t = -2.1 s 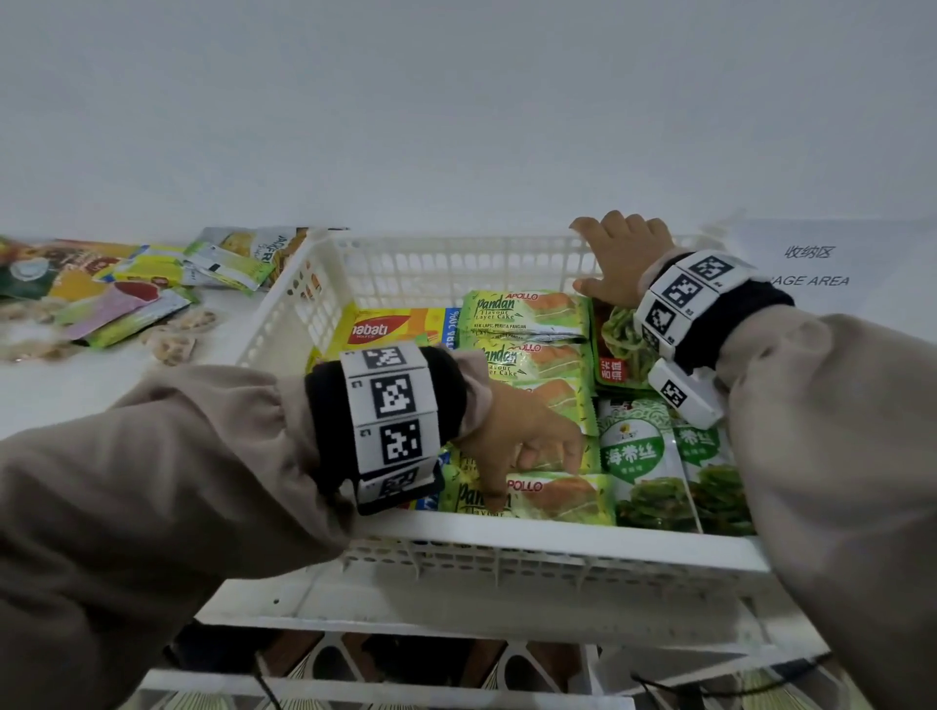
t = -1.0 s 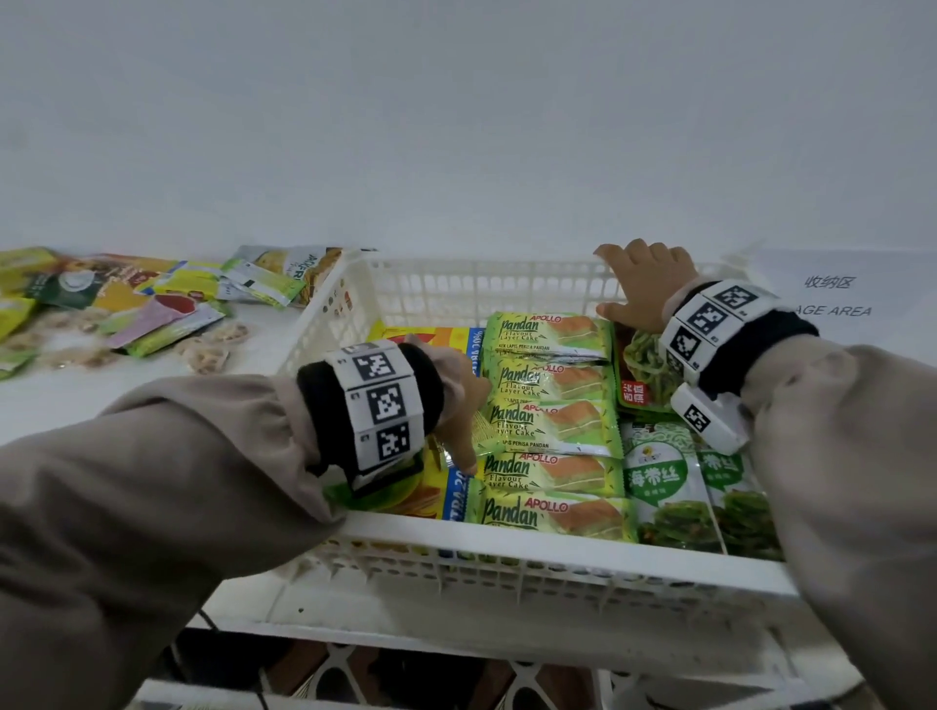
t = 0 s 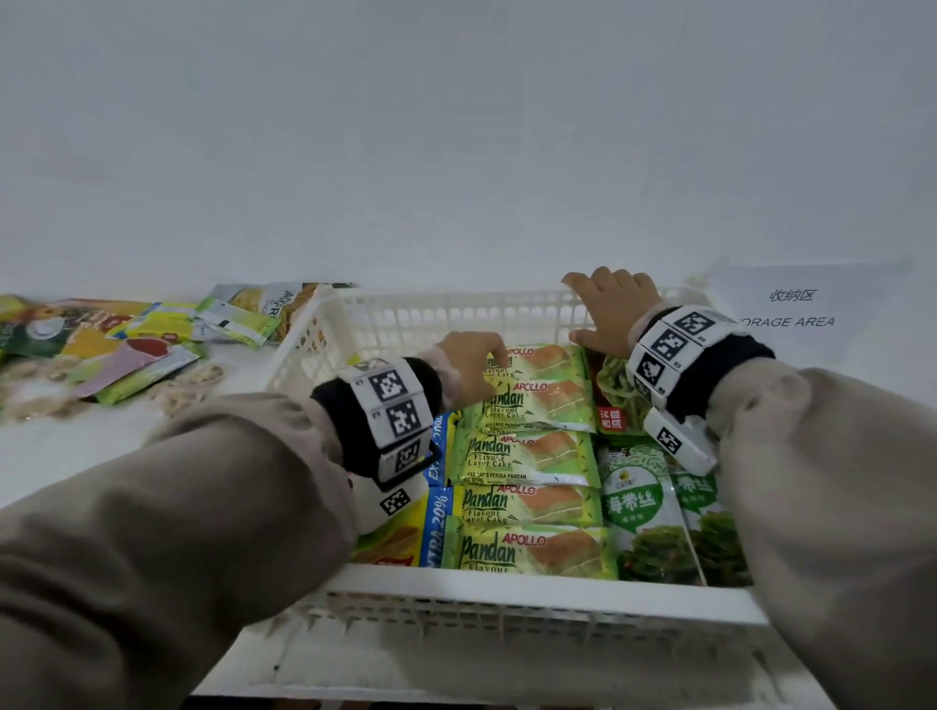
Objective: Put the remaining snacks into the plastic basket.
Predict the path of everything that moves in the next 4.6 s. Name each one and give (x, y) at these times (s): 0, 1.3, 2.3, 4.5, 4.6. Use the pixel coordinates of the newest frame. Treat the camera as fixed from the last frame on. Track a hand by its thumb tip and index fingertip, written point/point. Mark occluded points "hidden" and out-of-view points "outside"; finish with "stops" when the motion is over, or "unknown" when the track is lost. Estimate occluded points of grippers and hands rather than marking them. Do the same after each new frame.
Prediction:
green and pink Coco jelly bag: (341, 526) (341, 526) (239, 497) hidden hidden
left hand: (496, 386)/(509, 361) (324, 298)/(330, 268) (303, 366)/(309, 309) stops
right hand: (568, 329)/(566, 275) (570, 330)/(564, 272) (357, 463)/(356, 443) unknown

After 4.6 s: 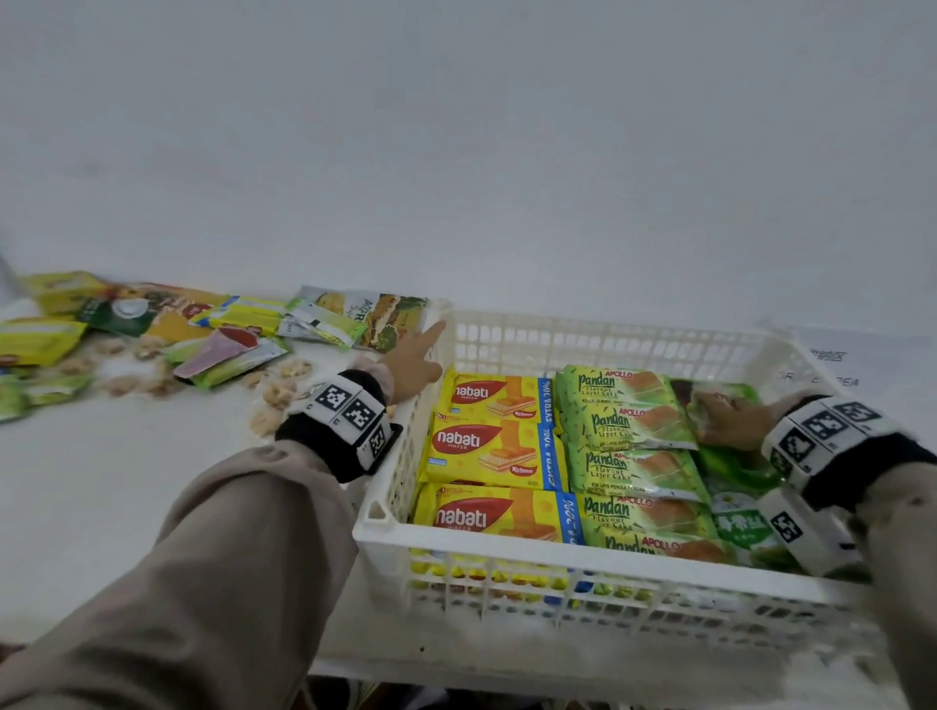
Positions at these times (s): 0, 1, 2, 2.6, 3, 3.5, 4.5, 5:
pink and red cone-shaped snack: (217, 350) (217, 350) (249, 344) (248, 328) (247, 337) (225, 309) (86, 273) outside
green Pandan cake packet with silver seam: (325, 322) (325, 322) (306, 327) (309, 331) (309, 334) (291, 311) hidden hidden
yellow Nabati wafer packet: (244, 313) (244, 313) (244, 313) (244, 313) (244, 313) (244, 313) (225, 315) (218, 327)
green seaweed snack packet: hidden hidden (265, 358) (240, 365) (253, 365) (206, 346) (91, 300) outside
left hand: (438, 371)/(443, 320) (171, 378)/(177, 330) (232, 387)/(258, 342) (213, 347)/(275, 328) (234, 381)/(268, 341) (215, 338)/(240, 309) (74, 322)/(97, 265) outside

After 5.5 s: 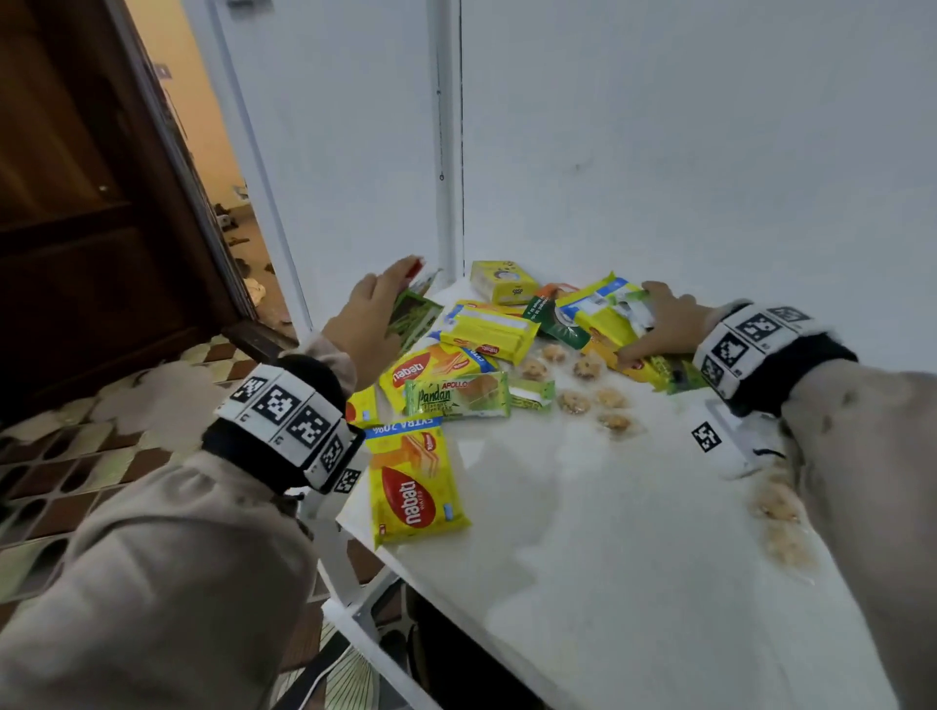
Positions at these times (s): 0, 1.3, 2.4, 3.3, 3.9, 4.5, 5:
pink and red cone-shaped snack: (414, 272) (354, 388) hidden hidden hidden hidden outside
green Pandan cake packet with silver seam: (651, 334) (431, 501) (606, 521) hidden hidden hidden hidden
yellow Nabati wafer packet: (603, 310) (392, 450) (539, 463) hidden hidden outside outside
yellow Nabati wafer packet: (413, 480) (379, 486) (529, 521) hidden hidden outside outside
yellow Nabati wafer packet: (362, 408) (310, 373) (372, 410) hidden hidden outside outside
green seaweed snack packet: (414, 318) (299, 395) hidden outside outside outside outside
left hand: (381, 332)/(405, 255) (315, 421)/(372, 386) (362, 421)/(383, 345) unknown
right hand: (601, 369)/(634, 291) (385, 469)/(443, 460) (544, 494)/(604, 455) unknown

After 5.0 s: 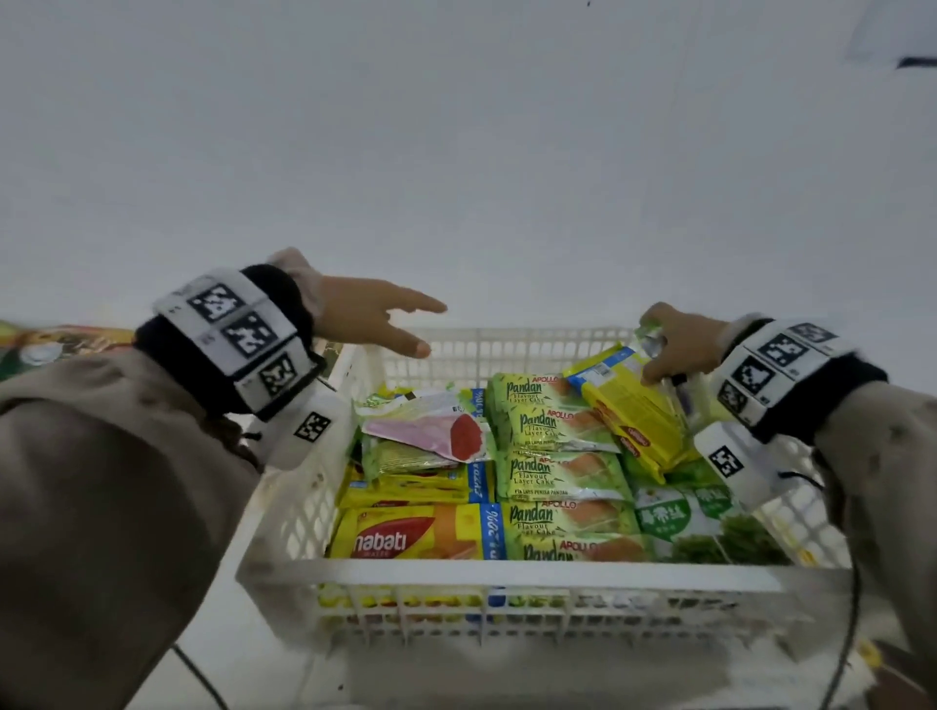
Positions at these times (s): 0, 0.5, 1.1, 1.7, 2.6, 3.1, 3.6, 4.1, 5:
green Pandan cake packet with silver seam: (671, 373) (555, 465) (547, 495) (531, 430) (513, 502) (543, 494) stops
yellow Nabati wafer packet: (622, 392) (613, 376) (613, 376) (613, 376) (613, 376) (613, 376) (613, 386) (614, 372) (421, 500)
yellow Nabati wafer packet: (641, 444) hidden hidden hidden hidden hidden (657, 451) (668, 430) (423, 416)
left hand: (430, 347)/(445, 303) (348, 381)/(341, 340) (348, 397)/(372, 347) (350, 396)/(376, 350) (347, 397)/(377, 355) stops
right hand: (636, 380)/(639, 322) (549, 490)/(475, 427) (527, 508)/(491, 453) (557, 450)/(553, 428) (551, 479)/(556, 470) (616, 477)/(610, 475) (610, 427)/(636, 364) (623, 409)/(641, 372) (451, 473)/(432, 448)

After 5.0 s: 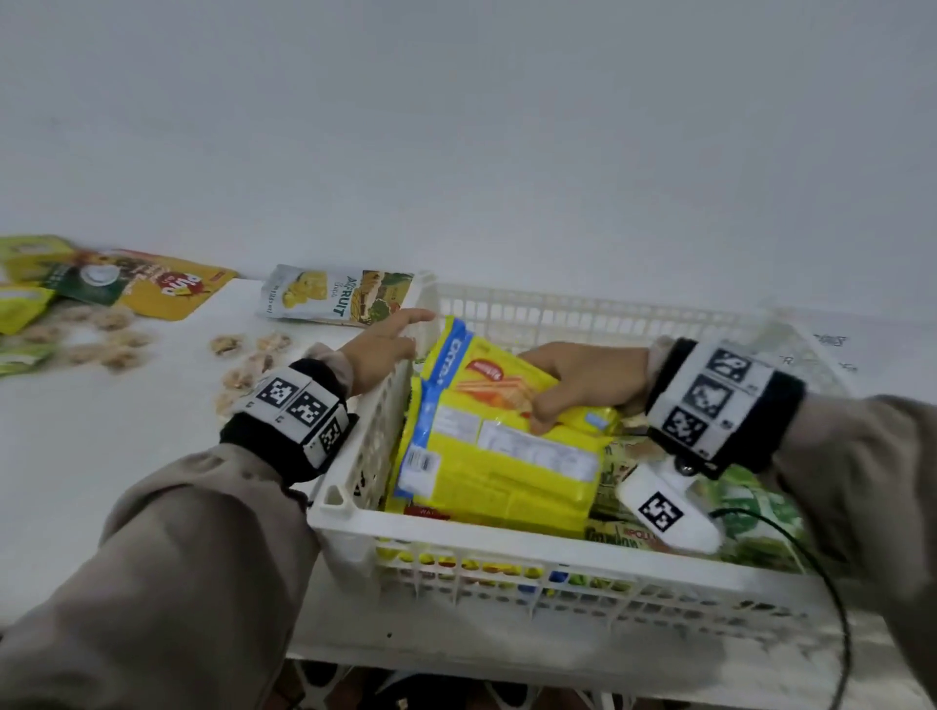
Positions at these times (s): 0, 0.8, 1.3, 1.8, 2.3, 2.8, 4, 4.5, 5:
pink and red cone-shaped snack: (482, 397) (482, 397) (482, 397) (482, 397) (482, 397) (482, 397) (468, 395) (475, 323) (476, 335)
yellow Nabati wafer packet: (498, 468) (475, 499) (475, 499) (475, 499) (475, 499) (475, 499) hidden hidden hidden
yellow Nabati wafer packet: (498, 381) (468, 441) (516, 384) (478, 484) (480, 367) (506, 428) (470, 489) stops
right hand: (528, 444)/(501, 415) (479, 459)/(462, 436) (515, 389)/(504, 358) (460, 480)/(427, 436) (506, 386)/(490, 310) (551, 406)/(528, 342) (482, 414)/(460, 388) (490, 314)/(475, 312) (462, 327)/(446, 316)

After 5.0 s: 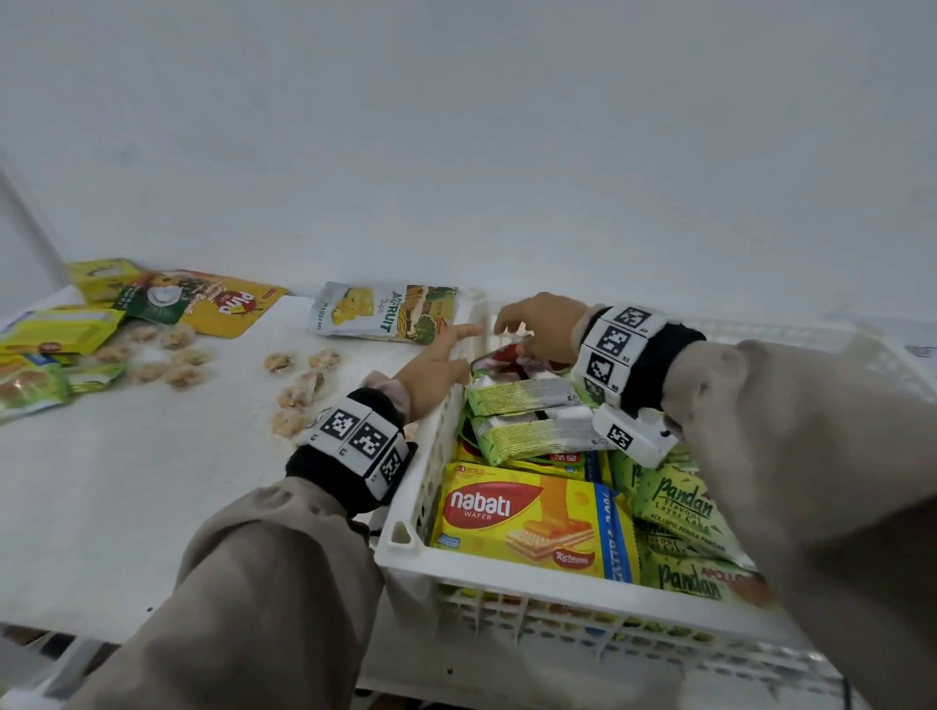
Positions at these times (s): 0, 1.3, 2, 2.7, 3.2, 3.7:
green Pandan cake packet: (523, 394) (665, 325) (677, 390) (657, 365) (656, 377) (658, 377)
right hand: (513, 346)/(496, 335) (650, 277)/(620, 285) (657, 391)/(636, 346) (647, 373)/(638, 333) (668, 381)/(637, 350) (711, 461)/(672, 431)

